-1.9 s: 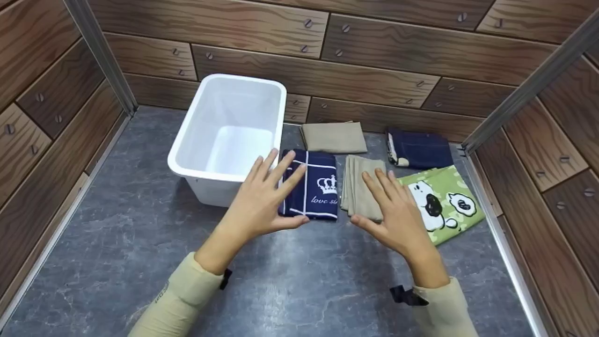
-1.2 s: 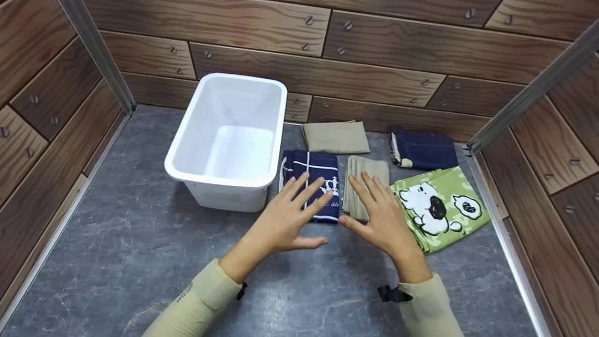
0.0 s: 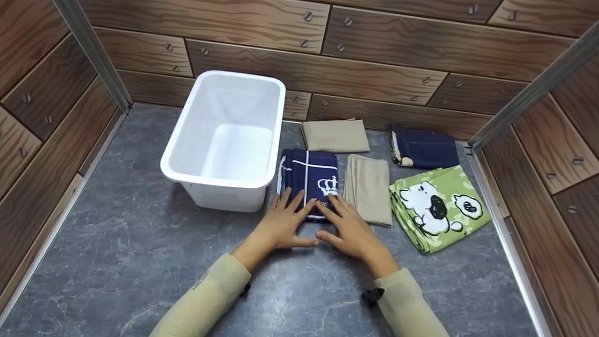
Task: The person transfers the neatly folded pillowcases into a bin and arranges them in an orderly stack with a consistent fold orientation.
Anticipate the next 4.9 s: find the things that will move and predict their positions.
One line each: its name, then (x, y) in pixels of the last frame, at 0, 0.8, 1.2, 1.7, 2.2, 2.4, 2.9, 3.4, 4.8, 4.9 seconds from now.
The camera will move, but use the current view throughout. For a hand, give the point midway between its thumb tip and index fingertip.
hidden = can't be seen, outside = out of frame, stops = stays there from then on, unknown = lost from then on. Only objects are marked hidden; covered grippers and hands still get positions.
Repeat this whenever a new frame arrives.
navy pillowcase with white crown print: (309, 183) (309, 187) (309, 192) (309, 198) (309, 203) (309, 204) (309, 204) (309, 204) (313, 209) (314, 210)
left hand: (324, 224) (320, 232) (319, 238) (319, 245) (318, 252) (318, 251) (303, 214) (282, 200) (294, 199) (294, 198)
right hand: (326, 220) (324, 229) (325, 235) unknown

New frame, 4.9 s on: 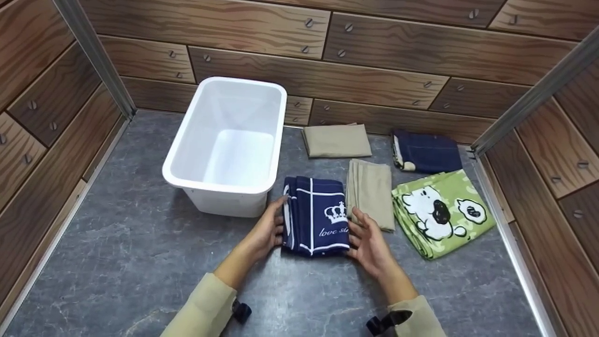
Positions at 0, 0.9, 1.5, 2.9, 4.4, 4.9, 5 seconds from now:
left hand: (295, 203) (296, 202) (298, 200) (310, 207) (312, 213) (315, 208) (316, 207)
right hand: (366, 215) (360, 212) (356, 212) (350, 218) (357, 222) (362, 220) (363, 218)

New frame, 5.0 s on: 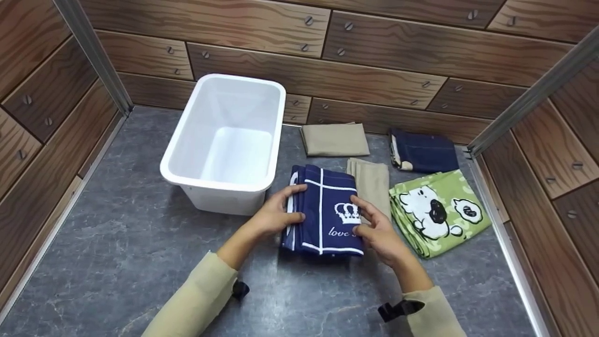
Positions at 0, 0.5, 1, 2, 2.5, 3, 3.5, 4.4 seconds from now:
navy pillowcase with white crown print: (322, 210) (325, 207) (326, 204) (327, 198) (323, 194) (318, 190) (313, 184) (298, 170)
left hand: (314, 206) (316, 203) (318, 199) (318, 192) (315, 189) (309, 185) (302, 180) (284, 166)
right hand: (360, 217) (364, 214) (365, 211) (367, 205) (364, 202) (360, 197) (354, 191) (340, 175)

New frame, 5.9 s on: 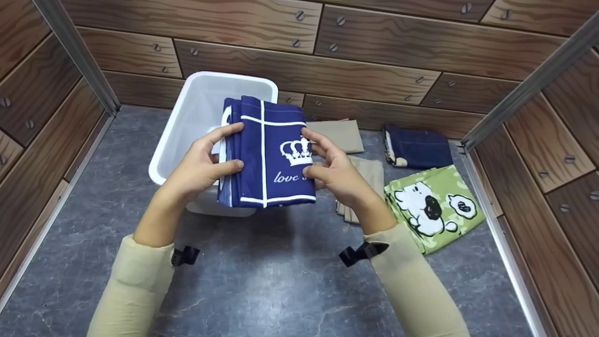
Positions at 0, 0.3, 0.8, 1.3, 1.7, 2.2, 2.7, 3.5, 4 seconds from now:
navy pillowcase with white crown print: (267, 153) (260, 150) (247, 145) (238, 139) (231, 135) (229, 136) (224, 134) (221, 130) (220, 130)
left hand: (252, 152) (246, 148) (235, 142) (230, 136) (226, 132) (225, 132) (222, 130) (217, 126) (217, 127)
right hand: (313, 156) (307, 153) (294, 149) (286, 143) (279, 138) (274, 138) (268, 135) stops

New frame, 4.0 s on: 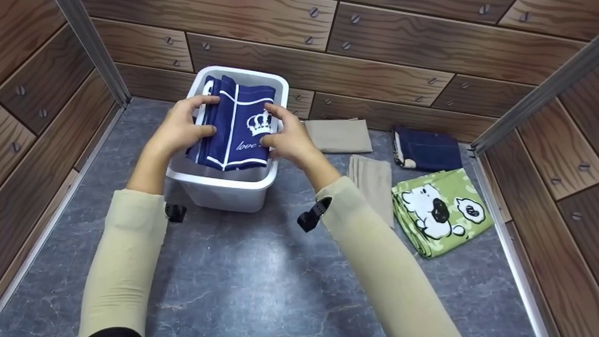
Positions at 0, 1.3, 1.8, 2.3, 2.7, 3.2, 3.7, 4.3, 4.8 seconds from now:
navy pillowcase with white crown print: (233, 124) (236, 146) (245, 158) stops
left hand: (227, 122) (223, 118) (225, 118) (240, 121) (274, 139) (332, 184) (349, 210) unknown
right hand: (274, 131) (279, 130) (294, 129) (322, 134) (350, 146) (370, 167) (375, 189) (374, 210) (372, 217)

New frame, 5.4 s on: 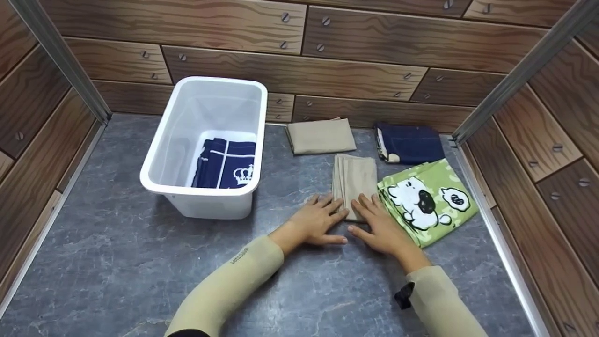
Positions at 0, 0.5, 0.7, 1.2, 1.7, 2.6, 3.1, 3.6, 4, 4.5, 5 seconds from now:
folded beige pillowcase: (355, 188) (353, 190) (350, 191) (341, 195) (334, 197) (332, 198) stops
left hand: (355, 228) (351, 231) (349, 234) (340, 240) (333, 242) (330, 227) (312, 197) (305, 192) (308, 191) stops

